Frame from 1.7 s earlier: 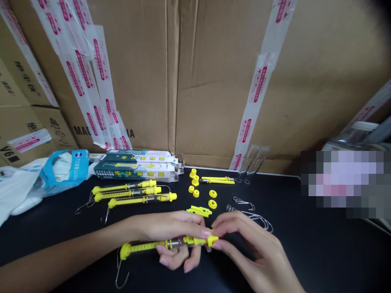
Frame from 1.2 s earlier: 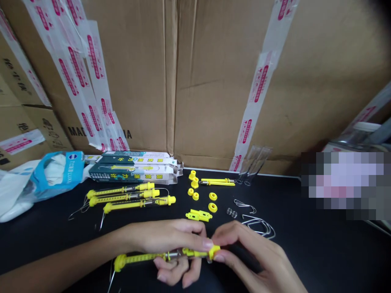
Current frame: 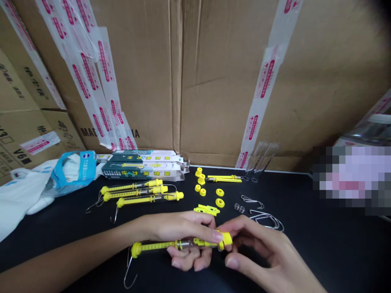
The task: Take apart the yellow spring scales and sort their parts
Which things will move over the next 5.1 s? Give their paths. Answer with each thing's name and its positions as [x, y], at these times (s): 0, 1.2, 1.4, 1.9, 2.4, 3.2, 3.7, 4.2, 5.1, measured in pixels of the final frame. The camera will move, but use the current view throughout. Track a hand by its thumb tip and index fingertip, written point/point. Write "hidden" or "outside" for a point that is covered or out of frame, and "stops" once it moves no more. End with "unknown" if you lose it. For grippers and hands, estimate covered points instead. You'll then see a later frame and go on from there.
clear plastic tube: [180, 244] [173, 249] [168, 250] [175, 247] stops
yellow flanged end cap: [225, 240] [220, 245] [220, 243] [231, 234] [244, 239] [247, 236] [261, 211] [258, 212] [258, 221]
small metal spring: hidden hidden hidden hidden hidden [231, 237] [242, 208] [227, 217] [231, 211]
left hand: [227, 243]/[213, 238] outside/[216, 261] [227, 283]/[220, 256] [231, 262]/[219, 243] [232, 256]/[218, 243] [233, 261]/[217, 246] [233, 260]/[219, 249] stops
right hand: [219, 249]/[216, 241] [221, 226]/[212, 214] [221, 257]/[214, 234] [227, 238]/[219, 232] [227, 245]/[219, 233] [226, 240]/[222, 240] [246, 206]/[242, 207] [245, 211]/[237, 203] [238, 212]/[232, 212]

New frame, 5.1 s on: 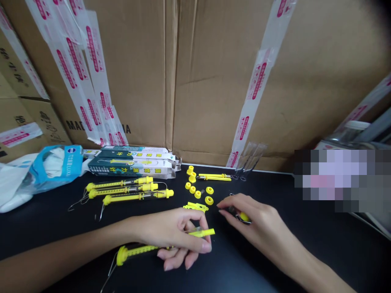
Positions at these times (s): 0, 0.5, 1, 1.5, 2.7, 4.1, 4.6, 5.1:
yellow flanged end cap: [244, 217] [252, 215] [260, 213] [246, 216] hidden [256, 206] [254, 188] [230, 184]
right hand: [226, 209]/[220, 210] [229, 210]/[224, 210] [230, 211]/[226, 204] [225, 207]/[217, 206] [204, 190]/[198, 193] [236, 207]/[226, 204] [244, 190]/[241, 182] [228, 185]/[219, 180]

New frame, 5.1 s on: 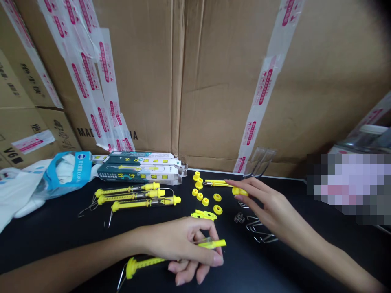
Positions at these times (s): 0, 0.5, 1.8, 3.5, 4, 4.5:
yellow spring scale rod: [152, 262] [148, 262] [195, 223] [186, 235] [186, 240] [189, 243]
clear plastic tube: [167, 260] [157, 257] [209, 222] [207, 236] [207, 248] [206, 252]
yellow flanged end cap: [239, 192] [201, 185] [199, 187] stops
left hand: [228, 269]/[216, 255] [232, 271]/[216, 256] [179, 194]/[182, 220] [165, 209]/[162, 246] [163, 217]/[158, 246] [169, 220]/[159, 254]
right hand: [237, 192]/[228, 186] [206, 188]/[197, 177] [243, 220]/[234, 213] [245, 244]/[235, 231] unknown

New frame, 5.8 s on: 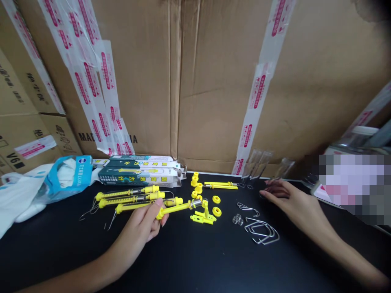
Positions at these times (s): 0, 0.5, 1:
yellow spring scale rod: [177, 208] [179, 210] [185, 221]
left hand: [172, 197]/[163, 222] [171, 200]/[166, 221] [172, 206]/[169, 231]
right hand: [261, 190]/[267, 188] [261, 198]/[276, 186] [223, 233]/[224, 209]

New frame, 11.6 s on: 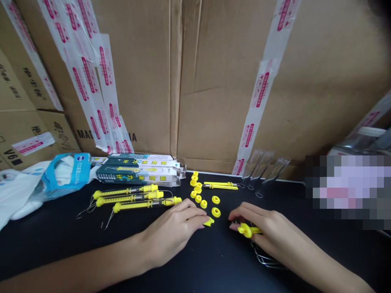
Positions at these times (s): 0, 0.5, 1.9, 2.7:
yellow spring scale rod: [250, 230] [246, 251] [228, 205] [222, 210]
bunch of small metal springs: [236, 223] [229, 243] stops
flat yellow slotted plates: [206, 221] [193, 231] [186, 232] [186, 232]
yellow plastic ring: [216, 199] [216, 199] [214, 200] [213, 213]
small yellow knobs: [199, 199] [199, 199] [194, 208] [190, 209]
left hand: [200, 225]/[212, 221] [189, 238]/[202, 231] [195, 210]/[201, 211] [196, 202]/[202, 194]
right hand: [240, 225]/[230, 224] [240, 244]/[223, 246] [214, 216]/[210, 197] [211, 218]/[202, 205]

